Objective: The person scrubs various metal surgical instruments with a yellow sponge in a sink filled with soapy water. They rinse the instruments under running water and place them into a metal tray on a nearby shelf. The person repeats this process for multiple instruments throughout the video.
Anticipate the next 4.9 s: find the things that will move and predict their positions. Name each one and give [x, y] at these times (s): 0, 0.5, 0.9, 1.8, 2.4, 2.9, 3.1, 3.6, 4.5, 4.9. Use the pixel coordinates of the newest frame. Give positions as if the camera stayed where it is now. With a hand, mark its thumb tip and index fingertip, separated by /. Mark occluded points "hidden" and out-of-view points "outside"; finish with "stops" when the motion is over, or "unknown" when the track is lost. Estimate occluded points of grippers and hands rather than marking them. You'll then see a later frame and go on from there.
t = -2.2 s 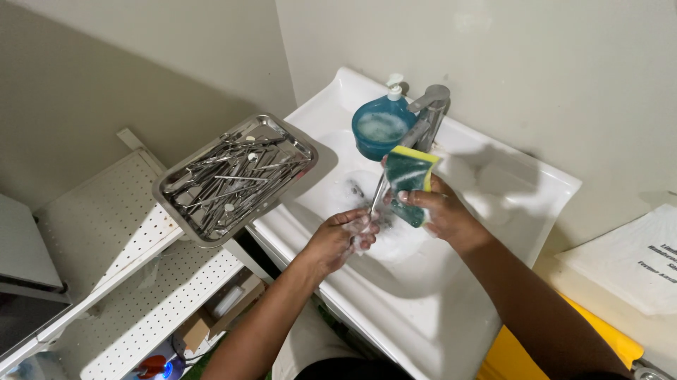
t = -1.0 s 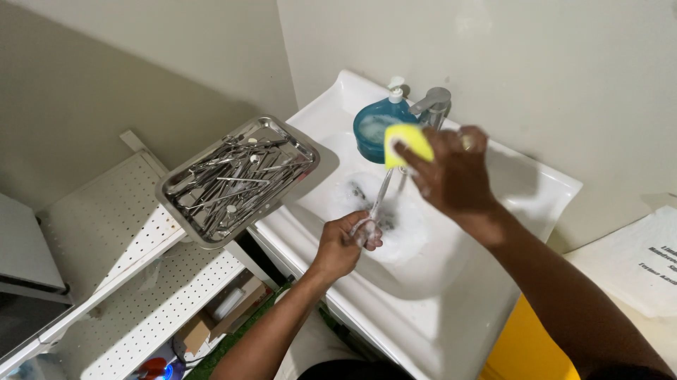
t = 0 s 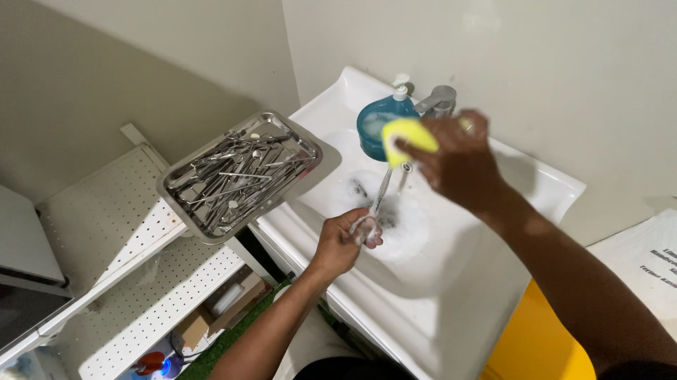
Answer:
yellow and green sponge: [408, 141] [421, 143] [409, 183] [406, 168] [407, 155] [410, 159] [440, 123] [422, 174] [422, 176] [423, 192]
metal tweezers: [382, 192] [385, 191] [377, 194] [382, 207] [387, 201] [386, 204] [387, 191] [386, 184] [386, 172] [387, 168]
left hand: [372, 220]/[379, 215] [365, 224]/[368, 208] [369, 222]/[368, 210] [377, 221]/[386, 216] [381, 228]/[391, 219] [381, 231]/[390, 223] [378, 231]/[386, 223] [381, 223]/[386, 211] [379, 209]/[382, 196] [376, 205]/[381, 196]
right hand: [414, 167]/[393, 148] [420, 175]/[405, 144] [415, 180]/[415, 142] [412, 194]/[392, 174] [414, 183]/[394, 162] [415, 188]/[395, 167] [429, 163]/[437, 125] [423, 165]/[419, 152] [422, 166]/[420, 155] [415, 180]/[412, 166]

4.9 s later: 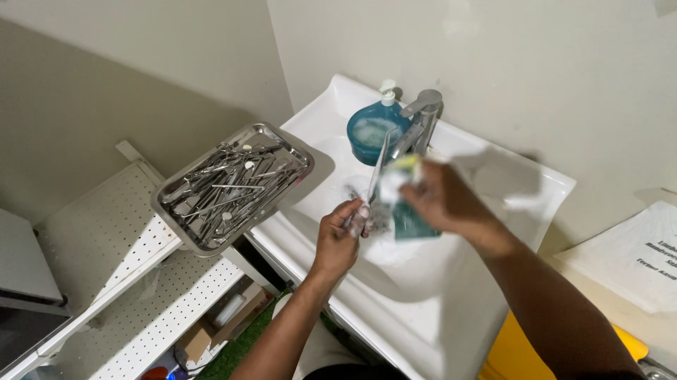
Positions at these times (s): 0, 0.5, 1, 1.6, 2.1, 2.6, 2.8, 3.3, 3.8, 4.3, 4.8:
yellow and green sponge: [409, 197] [413, 186] [415, 182] [403, 219] [441, 152] [411, 186] [398, 197] [391, 197] [393, 201] stops
metal tweezers: [378, 174] [381, 176] [382, 172] [380, 165] [383, 187] [372, 239] [372, 239] hidden hidden hidden hidden
left hand: [366, 212]/[370, 202] [370, 215]/[372, 202] [371, 212]/[377, 202] [367, 215]/[371, 194] [371, 209]/[374, 197] [357, 185]/[361, 171] [369, 229]/[372, 217] [383, 247]/[380, 245] [369, 231]/[370, 230] [272, 171]/[271, 170] [269, 172]/[267, 170]
right hand: [401, 186]/[398, 172] [411, 179]/[409, 171] [404, 173]/[402, 161] [390, 206]/[389, 194] [446, 130]/[438, 125] [411, 167]/[411, 165] [384, 194]/[397, 175] [376, 197]/[393, 178] [378, 202]/[394, 181] [381, 204]/[398, 178] [384, 204]/[398, 180]

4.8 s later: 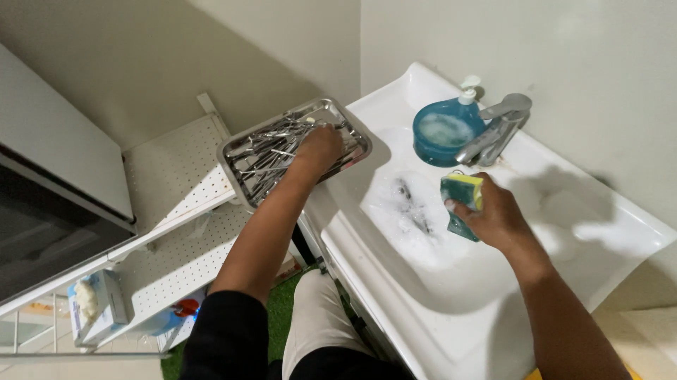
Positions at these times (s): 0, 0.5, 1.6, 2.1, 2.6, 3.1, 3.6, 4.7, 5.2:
yellow and green sponge: [462, 204] [485, 186] [506, 177] [476, 173] [459, 149] [465, 154] [464, 152] [477, 163] [502, 168]
thin metal dental probe: hidden [422, 161] [445, 183] [430, 171] [439, 193] [434, 193] [436, 196] [437, 206] [444, 214]
left hand: [333, 143]/[331, 141] [410, 157]/[412, 153] [432, 213]/[444, 209] [419, 207]/[428, 201] [426, 223]/[437, 212] [423, 220]/[433, 213] [425, 224]/[432, 220] [429, 235]/[435, 228] [429, 243]/[437, 237]
right hand: [447, 201]/[468, 179] [491, 172]/[486, 160] [538, 159]/[507, 150] [475, 192]/[493, 164] [468, 176]/[444, 155] [472, 184]/[446, 161] [469, 186]/[446, 156] [475, 196]/[463, 173] [502, 206]/[488, 174]

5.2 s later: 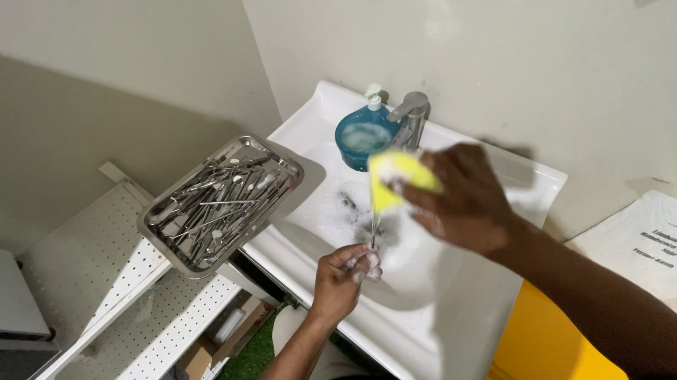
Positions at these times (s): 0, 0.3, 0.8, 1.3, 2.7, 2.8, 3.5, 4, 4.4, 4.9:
yellow and green sponge: [400, 178] [384, 202] [373, 214] [377, 219] [391, 238] [388, 248] [374, 264] [390, 199] [384, 190] [388, 183]
thin metal dental probe: [374, 227] [376, 231] [376, 202] [378, 195] [367, 203] [369, 203] [352, 202] [351, 193] [369, 226] [370, 224]
left hand: [370, 258]/[375, 250] [371, 253]/[382, 248] [362, 246]/[373, 239] [359, 248]/[373, 238] [346, 189]/[349, 185] [345, 190]/[349, 185] [367, 225]/[373, 228] [353, 241]/[361, 211] [362, 253]/[373, 244] [362, 254]/[370, 254]
right hand: [411, 210]/[390, 187] [405, 226]/[379, 205] [392, 238]/[368, 216] [393, 233]/[377, 221] [398, 268]/[383, 216] [396, 275]/[377, 222] [386, 293]/[362, 241] [395, 230]/[389, 184] [393, 220]/[367, 197] [397, 217]/[378, 190]

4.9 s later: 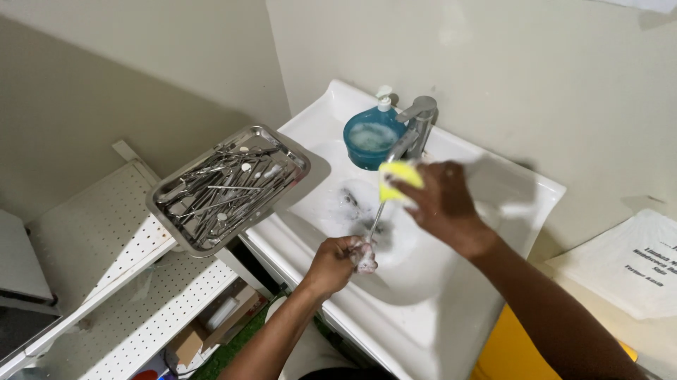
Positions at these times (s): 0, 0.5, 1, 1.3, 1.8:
yellow and green sponge: [399, 179] [390, 187] [393, 183] [372, 236] [424, 151]
thin metal dental probe: [377, 218] [371, 224] [372, 221] [374, 207] [361, 217]
left hand: [368, 248]/[375, 248] [364, 253]/[373, 241] [366, 249]/[369, 244] [364, 249]/[366, 242] [335, 220]/[339, 217]
right hand: [404, 213]/[388, 185] [399, 218]/[379, 192] [401, 217]/[381, 191] [393, 254]/[368, 236] [417, 180]/[429, 149]

